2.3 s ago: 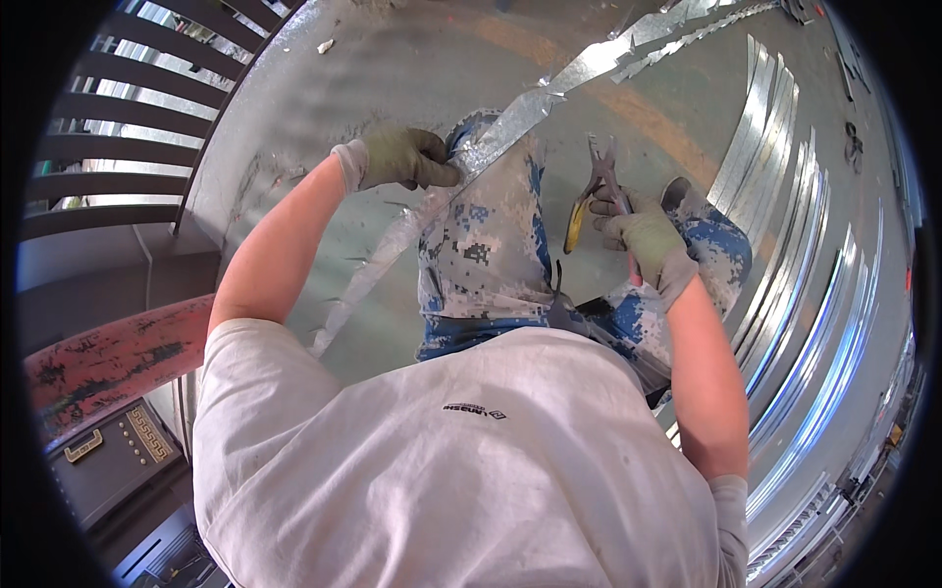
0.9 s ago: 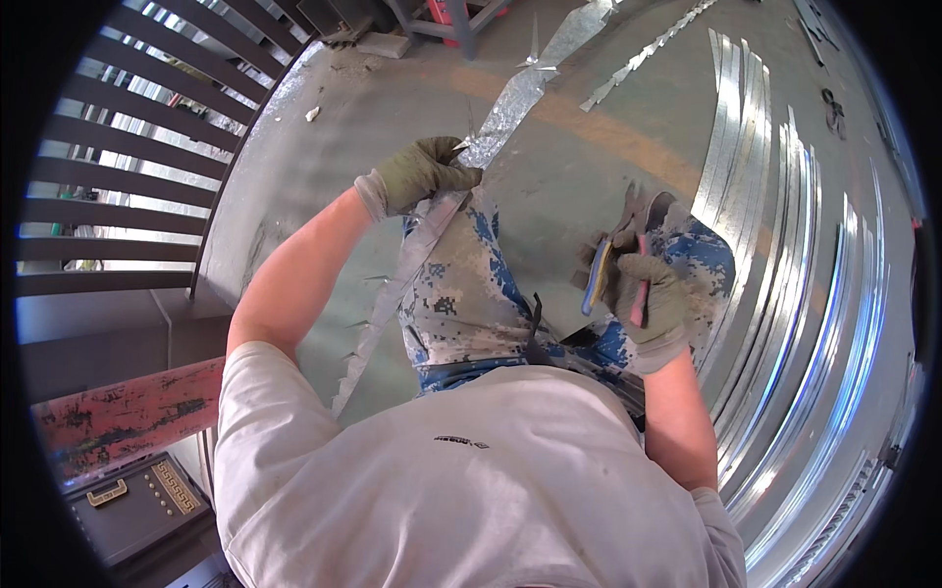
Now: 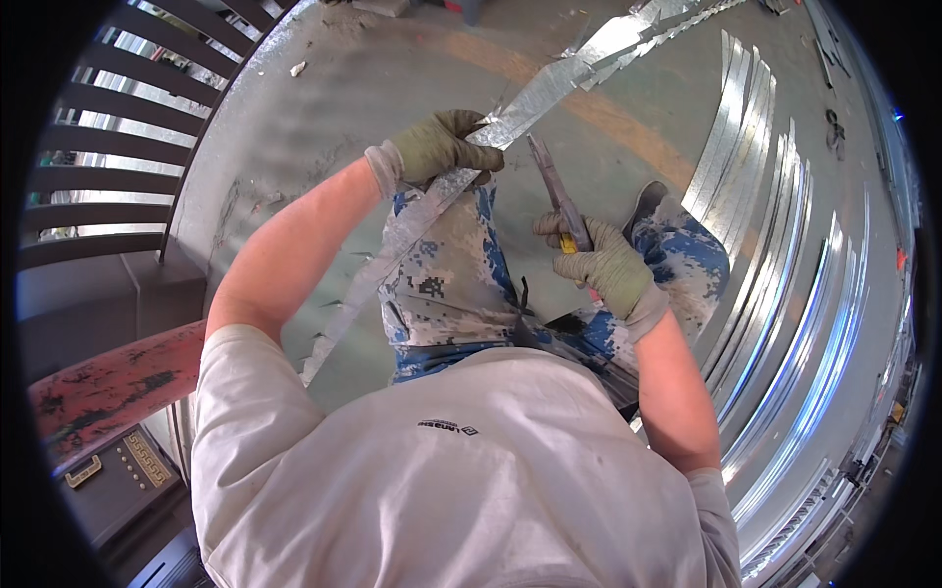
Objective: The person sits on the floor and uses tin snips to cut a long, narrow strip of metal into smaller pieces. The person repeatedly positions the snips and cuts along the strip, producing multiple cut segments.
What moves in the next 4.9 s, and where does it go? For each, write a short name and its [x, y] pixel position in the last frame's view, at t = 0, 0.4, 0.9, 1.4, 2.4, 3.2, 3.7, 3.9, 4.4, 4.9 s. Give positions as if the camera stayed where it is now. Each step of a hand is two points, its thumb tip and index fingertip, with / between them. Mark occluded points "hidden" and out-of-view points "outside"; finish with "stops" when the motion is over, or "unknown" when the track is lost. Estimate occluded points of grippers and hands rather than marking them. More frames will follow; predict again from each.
snips with yellow and pink handles: [564, 206] [567, 197] [568, 192] [569, 192] [566, 193] [563, 189] [564, 192] [565, 191] [564, 162] [564, 159]
left hand: [499, 164]/[503, 146] [500, 165]/[504, 149] [502, 163]/[506, 145] [505, 164]/[507, 146] [505, 165]/[506, 151] [513, 135]/[506, 147] [511, 133]/[505, 145] [512, 135]/[506, 146] [521, 124]/[519, 142] [508, 126]/[512, 134]
right hand: [557, 269]/[539, 233] [564, 257]/[547, 223] [558, 232]/[565, 197] [562, 244]/[560, 202] [558, 239]/[558, 205] [564, 228]/[575, 201] [560, 249]/[576, 192] [572, 244]/[583, 184] [587, 200]/[602, 162] [584, 189]/[603, 149]

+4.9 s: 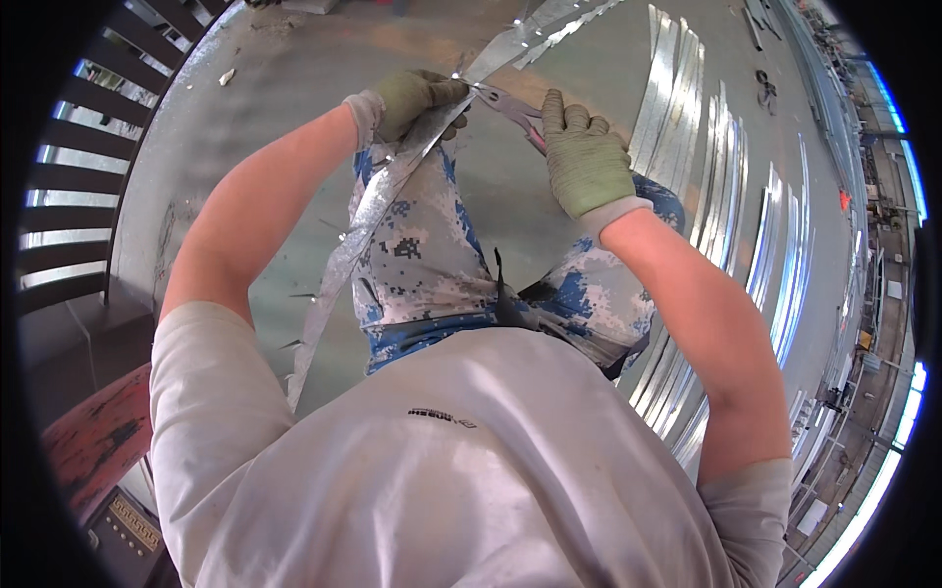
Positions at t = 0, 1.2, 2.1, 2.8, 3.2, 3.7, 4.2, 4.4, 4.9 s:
long notched metal strip: [465, 88] [465, 103] [471, 101] [462, 93] [464, 95] [459, 94] [452, 82] [442, 99] [458, 90]
snips with yellow and pink handles: [523, 118] [517, 161] [512, 158] [502, 130] [543, 165] [483, 152] [455, 146] [450, 147] [465, 139]
left hand: [465, 90]/[467, 100] [459, 125]/[470, 106] [470, 105]/[472, 108] [463, 102]/[468, 103] [460, 102]/[466, 103] [449, 107]/[447, 100] [441, 94]/[442, 90] [384, 91]/[404, 95] [393, 156]/[392, 155]
right hand: [545, 144]/[560, 105] [535, 202]/[519, 175] [534, 198]/[532, 157] [532, 160]/[545, 128] [533, 201]/[534, 178] [465, 161]/[460, 156] [430, 133]/[434, 138] [431, 131]/[437, 134] [443, 116]/[452, 119]

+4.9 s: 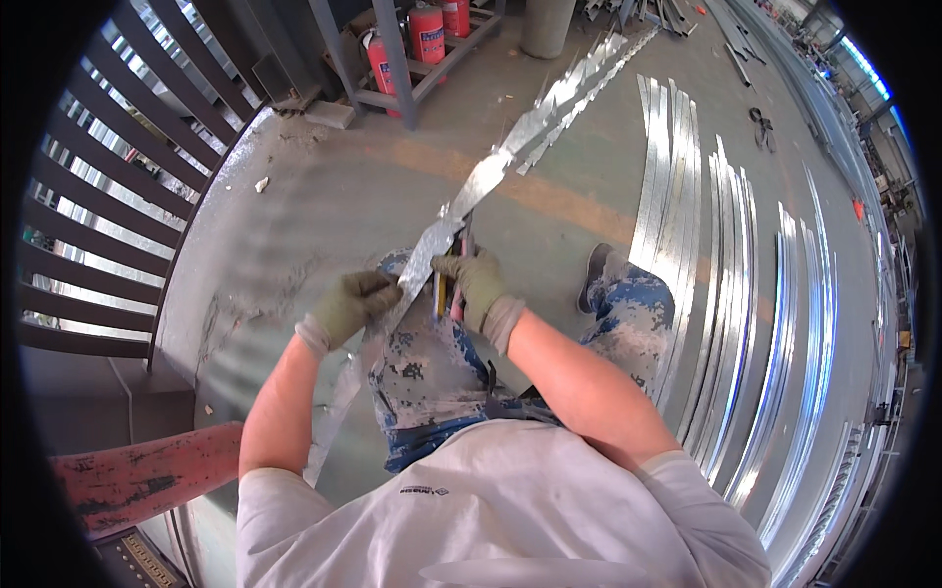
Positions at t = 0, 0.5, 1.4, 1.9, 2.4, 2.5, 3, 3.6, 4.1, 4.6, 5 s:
long notched metal strip: [446, 229] [468, 229] [466, 239] [468, 237] [467, 238] [467, 238] [471, 234] [471, 232] [477, 234] [475, 227] [468, 234]
snips with yellow and pink handles: [456, 272] [516, 226] [516, 284] [523, 278] [522, 275] [519, 276] [523, 279] [519, 276] [520, 278] [515, 252] [516, 258]
left hand: [397, 292]/[398, 289] [449, 252]/[456, 239] [466, 253]/[474, 238] [467, 253]/[476, 236] [469, 254]/[479, 238] [469, 255]/[478, 238] [471, 244]/[479, 240] [472, 243]/[481, 238] [480, 243]/[488, 240] [485, 226]/[494, 229] [470, 244]/[483, 231]
right hand: [436, 254]/[444, 255] [495, 213]/[503, 205] [509, 313]/[506, 301] [526, 307]/[527, 289] [522, 302]/[526, 280] [514, 313]/[513, 293] [519, 309]/[517, 294] [512, 316]/[524, 272] [534, 315]/[537, 262] [532, 275]/[545, 239] [540, 279]/[542, 238]

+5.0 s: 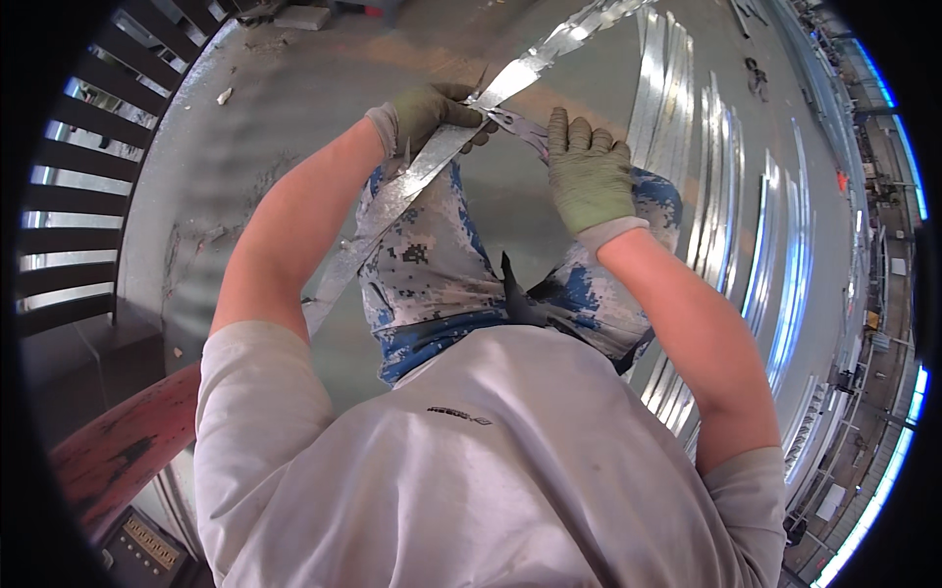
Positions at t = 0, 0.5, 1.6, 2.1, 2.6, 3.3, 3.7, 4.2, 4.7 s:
long notched metal strip: [475, 107] [486, 116] [479, 118] [479, 117] [478, 118] [476, 114] [481, 113] [488, 108] [439, 154]
snips with yellow and pink handles: [531, 134] [547, 142] [517, 175] [516, 178] [512, 172] [512, 143] [514, 140] [542, 160] [515, 157]
left hand: [480, 116]/[491, 107] [487, 120]/[497, 115] [480, 116]/[493, 109] [477, 117]/[489, 109] [486, 115]/[491, 108] [483, 105]/[493, 108] [487, 101]/[494, 106] [494, 110]/[502, 107] [438, 95]/[447, 75]
right hand: [557, 158]/[561, 115] [577, 158]/[577, 120] [531, 217]/[517, 195] [518, 226]/[517, 188] [524, 214]/[520, 164] [535, 189]/[543, 150] [539, 181]/[543, 149] [562, 203]/[563, 163] [504, 148]/[496, 136]

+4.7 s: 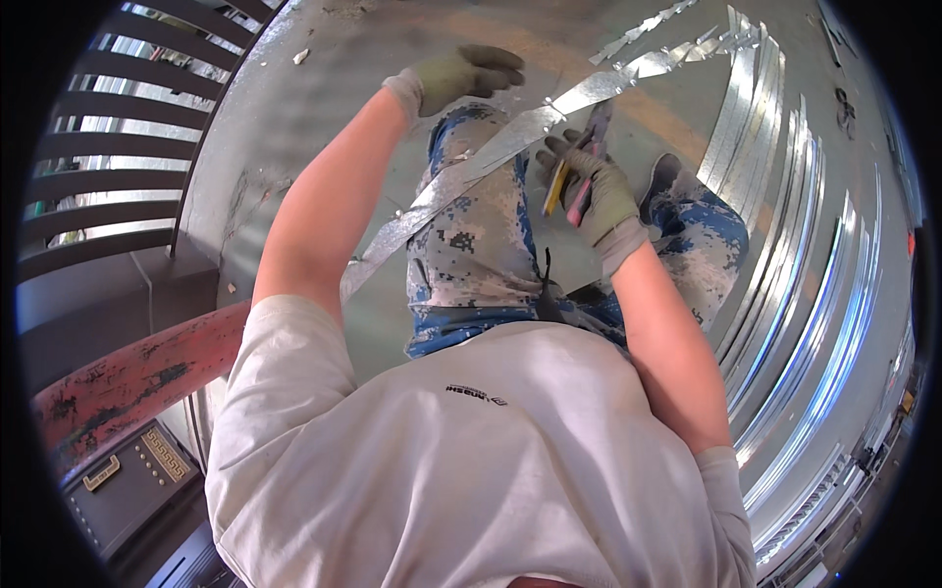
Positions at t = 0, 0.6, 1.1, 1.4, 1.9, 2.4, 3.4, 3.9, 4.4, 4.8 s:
long notched metal strip: [503, 144] [487, 162] [488, 138] [530, 123] [558, 122] [544, 136] [539, 143] [545, 136] stops
snips with yellow and pink handles: [580, 159] [571, 151] [602, 117] [638, 107] [634, 118] [616, 191] [585, 193] [592, 186] stops
left hand: [506, 85]/[519, 64] [422, 171]/[429, 183] [447, 144]/[447, 144] [503, 99]/[505, 117] [564, 130]/[560, 141] [557, 145]/[553, 149] [551, 159]/[549, 157] stops
right hand: [569, 148]/[565, 134] [571, 135]/[563, 124] [604, 92]/[595, 82] [637, 83]/[632, 75] [635, 96]/[631, 93] [605, 188]/[598, 181] [585, 217]/[584, 208] [590, 211]/[587, 203] [589, 207]/[587, 198] [592, 208]/[588, 191]

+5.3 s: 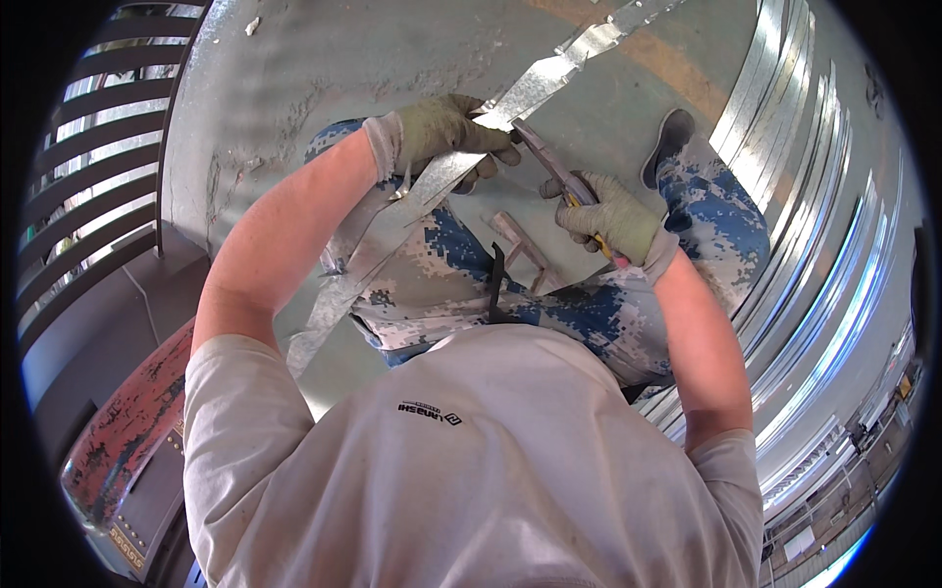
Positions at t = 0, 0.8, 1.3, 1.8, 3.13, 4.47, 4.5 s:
long notched metal strip: [496, 119] [503, 110] [509, 115] [506, 105] [494, 95] [487, 116] [486, 117]
snips with yellow and pink handles: [565, 179] [565, 161] [568, 169] [555, 153] [562, 128] [556, 181] [556, 179]
left hand: [510, 143]/[508, 142] [513, 118]/[516, 121] [518, 118]/[522, 129] [509, 106]/[519, 119] [481, 110]/[483, 127] [494, 143]/[501, 135] [495, 144]/[501, 135]
right hand: [557, 218]/[546, 194] [567, 211]/[576, 149] [587, 221]/[592, 153] [573, 180]/[594, 146] [580, 157]/[597, 117] [562, 222]/[555, 207] [562, 221]/[555, 206]

